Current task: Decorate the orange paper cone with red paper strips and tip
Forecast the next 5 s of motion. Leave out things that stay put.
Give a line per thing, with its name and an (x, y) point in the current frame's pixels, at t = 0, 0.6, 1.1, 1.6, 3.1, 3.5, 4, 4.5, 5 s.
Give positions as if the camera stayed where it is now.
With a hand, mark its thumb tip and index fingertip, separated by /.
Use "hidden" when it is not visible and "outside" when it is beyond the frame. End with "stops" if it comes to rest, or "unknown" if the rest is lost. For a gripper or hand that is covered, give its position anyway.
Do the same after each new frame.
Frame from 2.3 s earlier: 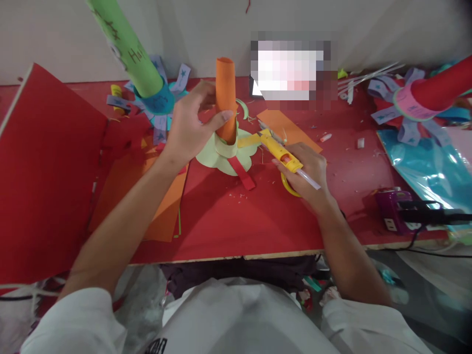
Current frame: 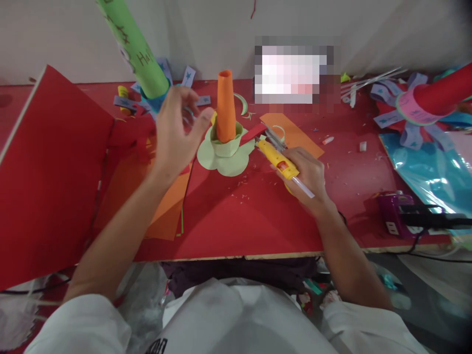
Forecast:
yellow hot glue gun: (280, 160) (248, 178) (247, 178) (253, 175) (271, 164) (272, 163) (273, 162) stops
left hand: (214, 115)/(202, 106) (208, 160)/(206, 156) (208, 161)/(206, 155) (204, 158)/(203, 154) (232, 164)/(225, 170) (233, 163)/(231, 168) (230, 163)/(228, 168) (234, 175)/(234, 170) (241, 195)/(246, 183)
right hand: (276, 165)/(276, 161) (257, 178)/(258, 178) (260, 178)/(261, 178) (262, 178)/(263, 178) (269, 165)/(267, 163) (270, 165)/(269, 163) stops

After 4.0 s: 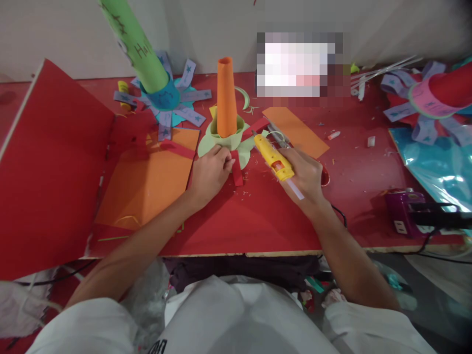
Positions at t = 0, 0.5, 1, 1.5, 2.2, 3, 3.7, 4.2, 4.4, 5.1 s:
yellow hot glue gun: (274, 158) (275, 157) (277, 156) (276, 156) (277, 155) (276, 156) (274, 157) (268, 161) (261, 162) (262, 158)
left hand: (230, 160)/(228, 165) (234, 171)/(234, 167) (241, 191)/(247, 180) (247, 191)/(244, 174) (238, 183)/(238, 167) (239, 176)/(230, 167) (240, 177)/(236, 162) stops
right hand: (271, 161)/(272, 157) (273, 160)/(274, 157) (273, 161)/(273, 156) (274, 161)/(274, 156) (275, 160)/(275, 157) (272, 162)/(273, 158) (270, 163)/(272, 160) (257, 169)/(272, 172) (252, 171)/(268, 173) (251, 166)/(256, 159)

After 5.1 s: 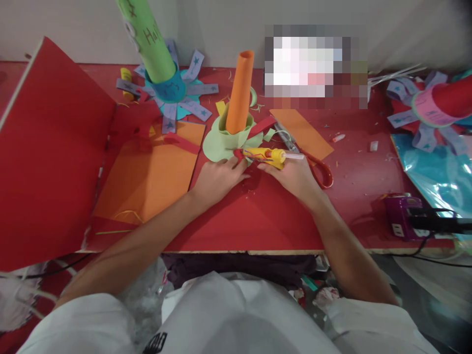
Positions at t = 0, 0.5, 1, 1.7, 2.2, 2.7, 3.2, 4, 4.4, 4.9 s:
yellow hot glue gun: (268, 156) (270, 157) (271, 157) (270, 157) (270, 156) (270, 157) (269, 157) (325, 152) (342, 161) (342, 161)
left hand: (246, 177)/(241, 163) (246, 177)/(232, 160) (246, 179)/(234, 157) (242, 170)/(232, 156) (242, 173)/(233, 171) (240, 165)/(235, 163) (238, 166)/(232, 172) (230, 161)/(227, 169) (230, 160)/(227, 169) (227, 162)/(225, 165)
right hand: (257, 164)/(262, 158) (259, 164)/(265, 160) (260, 163)/(265, 160) (260, 164)/(265, 160) (259, 164)/(266, 162) (259, 164)/(265, 161) (260, 164)/(264, 162) (318, 167)/(321, 154) (355, 164)/(351, 150) (244, 155)/(246, 161)

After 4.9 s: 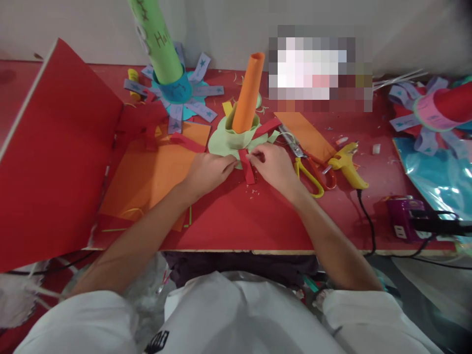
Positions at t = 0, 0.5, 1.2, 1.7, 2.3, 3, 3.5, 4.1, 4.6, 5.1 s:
left hand: (230, 162)/(228, 166) (229, 162)/(226, 167) (230, 162)/(228, 166) (231, 162)/(228, 166) (235, 163)/(231, 167) (244, 184)/(242, 181) (245, 184)/(245, 176) stops
right hand: (247, 156)/(249, 161) (239, 156)/(247, 167) (249, 162)/(248, 166) (251, 161)/(251, 163) (251, 161)/(253, 164) (252, 160)/(249, 158) (257, 161)/(243, 160) (258, 160)/(242, 155) (263, 154)/(248, 150) (259, 160)/(244, 153)

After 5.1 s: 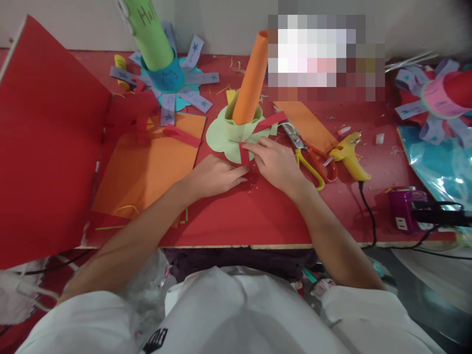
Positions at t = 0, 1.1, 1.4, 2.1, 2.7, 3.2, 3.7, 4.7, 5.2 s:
orange paper cone with green flower base: (247, 97) (247, 97) (248, 95) (244, 84) (248, 81) (244, 89) (241, 96) stops
red paper strip: (246, 158) (246, 161) (246, 161) (266, 133) (265, 130) stops
red paper strip: (182, 136) (182, 136) (182, 136) (182, 136) (182, 136) (182, 136) (173, 125) (160, 110) (245, 156)
left hand: (245, 178)/(244, 171) (235, 136)/(233, 126) (266, 69)/(267, 66) (275, 48)/(246, 58) (277, 67)/(269, 56) unknown
right hand: (259, 152)/(243, 145) (270, 144)/(254, 137) (277, 138)/(261, 126) (284, 131)/(273, 122) (283, 133)/(270, 128) (281, 134)/(268, 130) (280, 134)/(267, 128) (256, 152)/(244, 151) (229, 158)/(232, 164)

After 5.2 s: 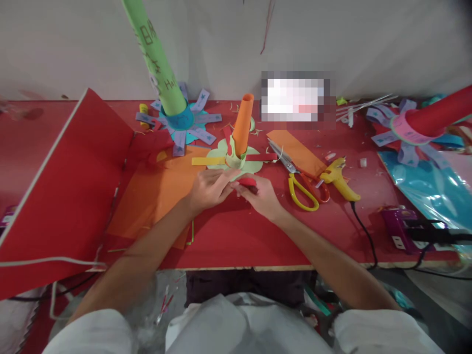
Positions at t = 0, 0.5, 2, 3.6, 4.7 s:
yellow hot glue gun: (336, 176) (336, 176) (337, 174) (268, 182) (260, 183)
red paper strip: (246, 182) (246, 175) (240, 185) (224, 187) (216, 187)
left hand: (235, 184)/(240, 178) (235, 177)/(246, 166) (242, 184)/(244, 183) (227, 184)/(223, 188) (221, 183)/(207, 189)
right hand: (233, 185)/(235, 189) (242, 178)/(245, 184) (336, 187)/(344, 175) (260, 190)/(270, 186) (256, 189)/(274, 188)

